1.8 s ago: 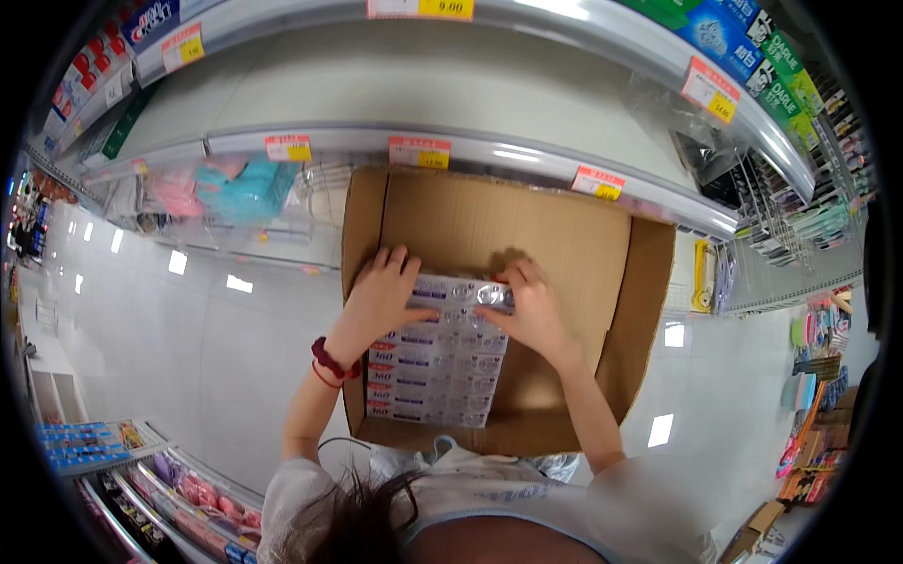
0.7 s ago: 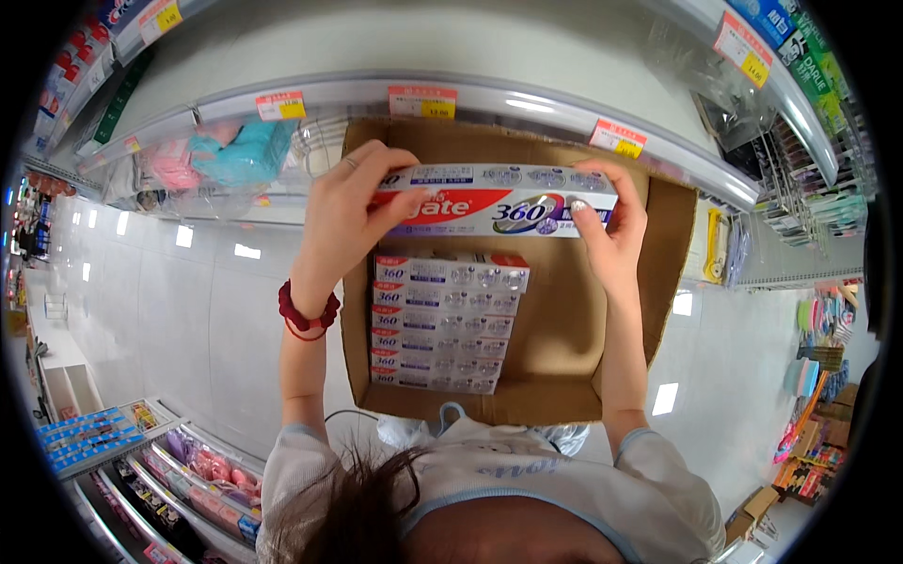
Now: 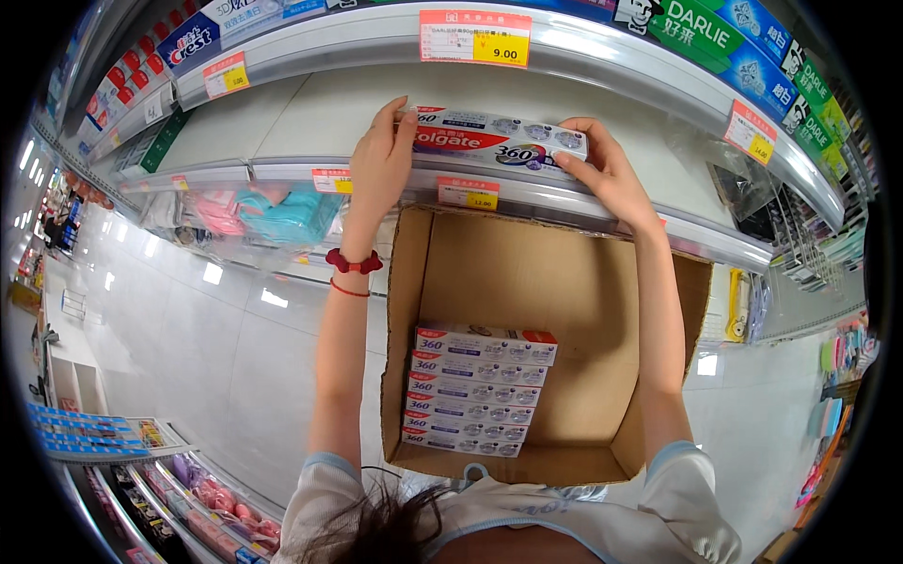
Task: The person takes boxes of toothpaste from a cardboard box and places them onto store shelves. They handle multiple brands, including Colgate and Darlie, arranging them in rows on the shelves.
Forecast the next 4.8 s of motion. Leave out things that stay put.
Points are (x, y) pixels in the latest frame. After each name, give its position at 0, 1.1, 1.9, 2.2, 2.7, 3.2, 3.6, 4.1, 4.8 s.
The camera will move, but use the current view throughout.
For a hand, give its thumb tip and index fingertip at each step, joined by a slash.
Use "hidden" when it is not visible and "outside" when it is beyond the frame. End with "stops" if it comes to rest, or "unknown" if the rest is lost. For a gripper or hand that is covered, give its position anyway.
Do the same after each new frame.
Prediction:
Colgate 360 toothpaste box: (485, 345) (485, 345) (488, 344) (510, 332) (520, 317) (550, 122) (495, 116) (489, 116) hidden
left hand: (409, 115)/(405, 110) (362, 108)/(367, 103) (476, 359)/(477, 324) (478, 339)/(473, 295) (467, 334)/(440, 265) (480, 355)/(478, 327) (481, 360)/(476, 335) (480, 360)/(475, 335) (475, 359)/(463, 345)
right hand: (557, 157)/(561, 132) (545, 163)/(561, 117) (532, 361)/(539, 332) (560, 327)/(561, 323) (571, 352)/(578, 315) (611, 168)/(632, 125) (555, 122)/(549, 113) (557, 113)/(541, 119) (529, 304)/(523, 275)

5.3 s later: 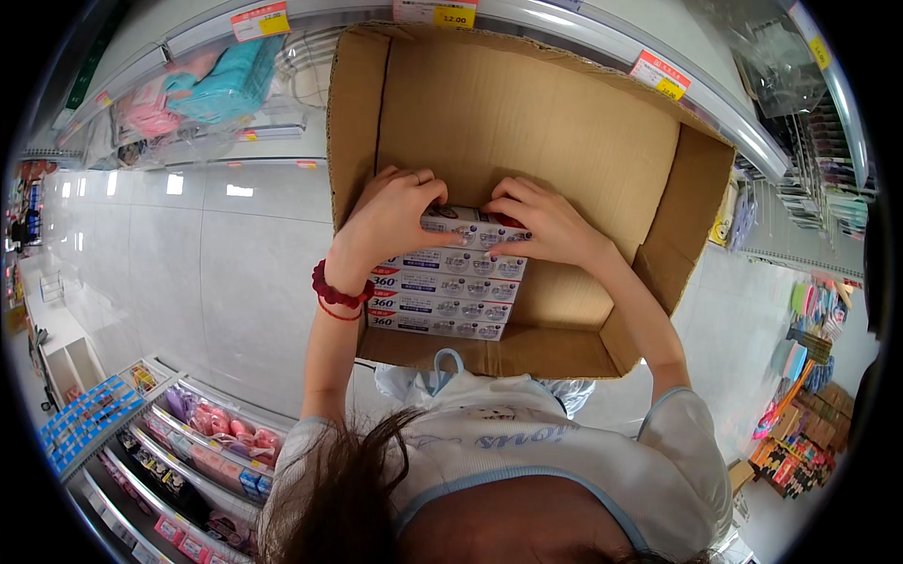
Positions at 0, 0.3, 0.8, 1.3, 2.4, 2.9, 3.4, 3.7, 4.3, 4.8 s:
Colgate 360 toothpaste box: (454, 230) (453, 229) (494, 184) outside outside outside hidden hidden hidden outside
Colgate 360 toothpaste box: (449, 262) (449, 262) (449, 262) (449, 262) (449, 262) (449, 262) (449, 262) (450, 258) (460, 244) (612, 101)
left hand: (452, 236)/(437, 205) (446, 243)/(443, 204) (457, 201)/(458, 139) (455, 220)/(458, 194) (455, 228)/(448, 207) (455, 228)/(447, 208) (446, 257)/(440, 223) (443, 261)/(445, 221) (454, 259)/(445, 219) (457, 201)/(449, 184)
right hand: (498, 254)/(497, 214) (498, 250)/(491, 215) (555, 208)/(557, 174) (630, 1)/outside outside outside (575, 91)/(565, 56) (504, 283)/(494, 251) (515, 263)/(507, 228) (691, 165)/(704, 107)

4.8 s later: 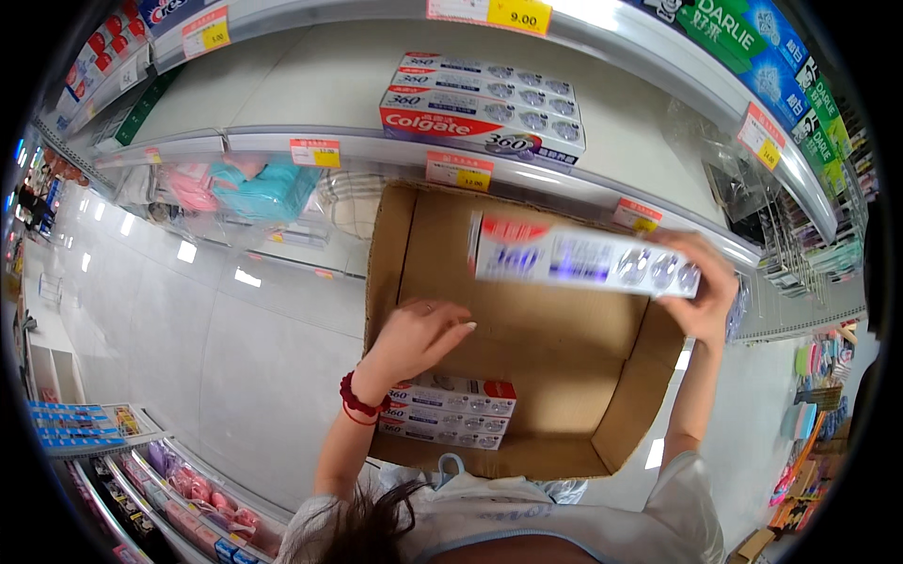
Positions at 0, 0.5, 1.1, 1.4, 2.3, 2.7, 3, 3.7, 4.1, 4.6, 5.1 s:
Colgate 360 toothpaste box: (586, 259) (510, 51) (491, 57) (485, 60) hidden hidden hidden (489, 59) stops
Colgate 360 toothpaste box: (450, 399) (450, 399) (450, 399) (450, 399) (450, 399) (450, 392) (451, 382) (561, 100) (497, 49) (488, 48) (496, 43)
left hand: (467, 331)/(460, 316) (466, 340)/(455, 333) (462, 343)/(448, 337) (460, 344)/(447, 336) (453, 338)/(442, 334) (454, 334)/(444, 331) (453, 333)/(444, 331) (452, 333)/(442, 332) (452, 335)/(445, 334) stops
right hand: (652, 292)/(662, 243) (576, 70)/(585, 49) (545, 72)/(537, 62) (542, 75)/(533, 65) (541, 301)/(527, 284) (495, 410)/(480, 377) (503, 389)/(487, 363) (630, 147)/(640, 99) (575, 57)/(581, 38) (532, 59)/(525, 53) (548, 54)/(535, 49)

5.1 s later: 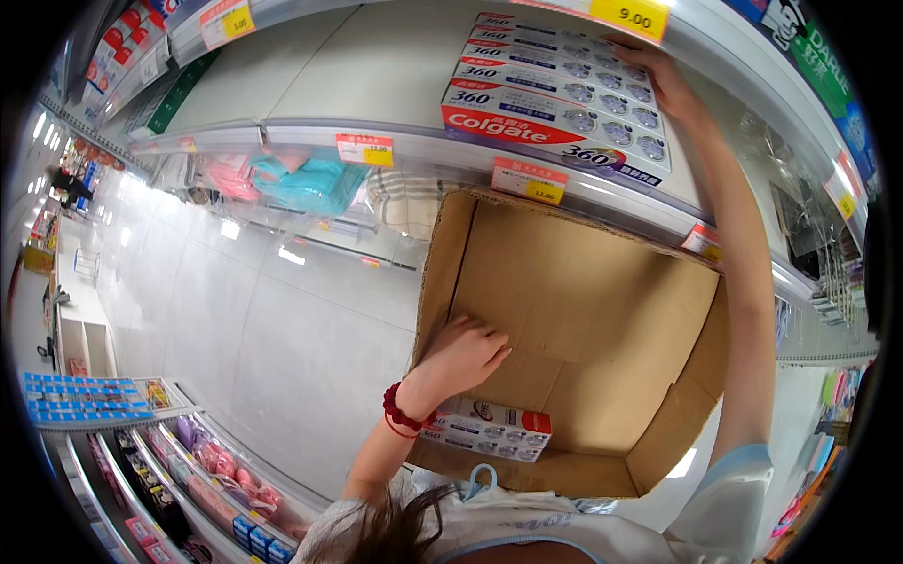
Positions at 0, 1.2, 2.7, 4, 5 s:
Colgate 360 toothpaste box: (559, 34) hidden (482, 30) stops
Colgate 360 toothpaste box: (487, 423) (488, 423) (682, 47) (578, 23) (574, 30)
left hand: (504, 353)/(496, 349) (502, 346)/(489, 348) (498, 367)/(490, 367) (611, 96)/(580, 56) (596, 93)/(570, 91)
right hand: (616, 50)/(600, 42) (533, 448)/(534, 416) (744, 96)/(740, 69) (623, 33)/(609, 29) (623, 43)/(617, 33)

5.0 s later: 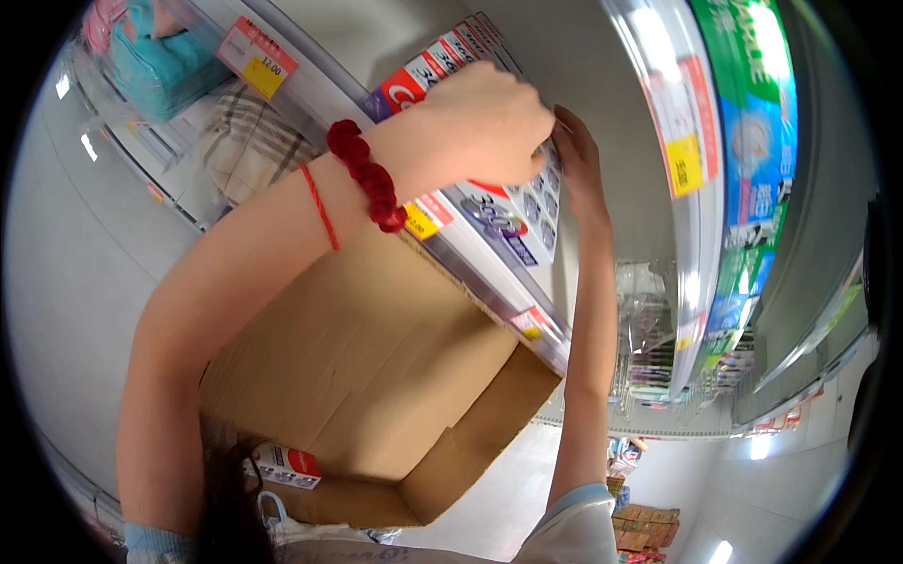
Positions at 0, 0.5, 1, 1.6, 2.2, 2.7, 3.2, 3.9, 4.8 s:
Colgate 360 toothpaste box: (275, 464) (275, 464) (259, 460) (265, 468) (407, 420) (560, 211) (547, 116) (525, 66) (526, 72)
left hand: (526, 158)/(499, 139) (301, 448)/(299, 441) (256, 471)/(266, 452) (267, 484)/(266, 457) (373, 390)/(402, 382) (476, 196)/(487, 114) (469, 195)/(486, 118) (473, 200)/(487, 132) (471, 197)/(485, 133)
right hand: (554, 127)/(551, 115) (371, 459)/(359, 440) (321, 485)/(303, 455) (298, 482)/(297, 457) (457, 438)/(485, 410) (574, 269)/(606, 245) (570, 161)/(589, 145) (548, 98)/(546, 83) (543, 90)/(542, 84)

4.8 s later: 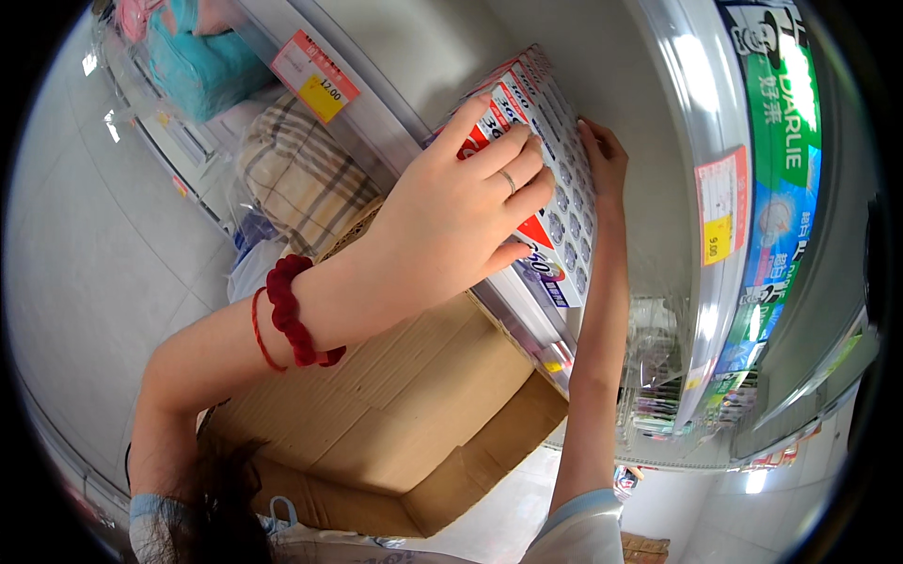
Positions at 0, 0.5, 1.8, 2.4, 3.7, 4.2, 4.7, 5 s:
left hand: (517, 242)/(537, 182) (553, 34)/(530, 35) (564, 43)/(562, 66) (558, 57)/(540, 76) (534, 43)/(515, 66) (189, 334)/(213, 286) (192, 370)/(213, 337) (175, 364)/(202, 341)
right hand: (582, 128)/(581, 121) (616, 151)/(578, 139) (621, 163)/(588, 145) (625, 195)/(589, 168) (620, 200)/(582, 170) (552, 457)/(563, 429) (489, 470)/(470, 447) (491, 479)/(474, 454)

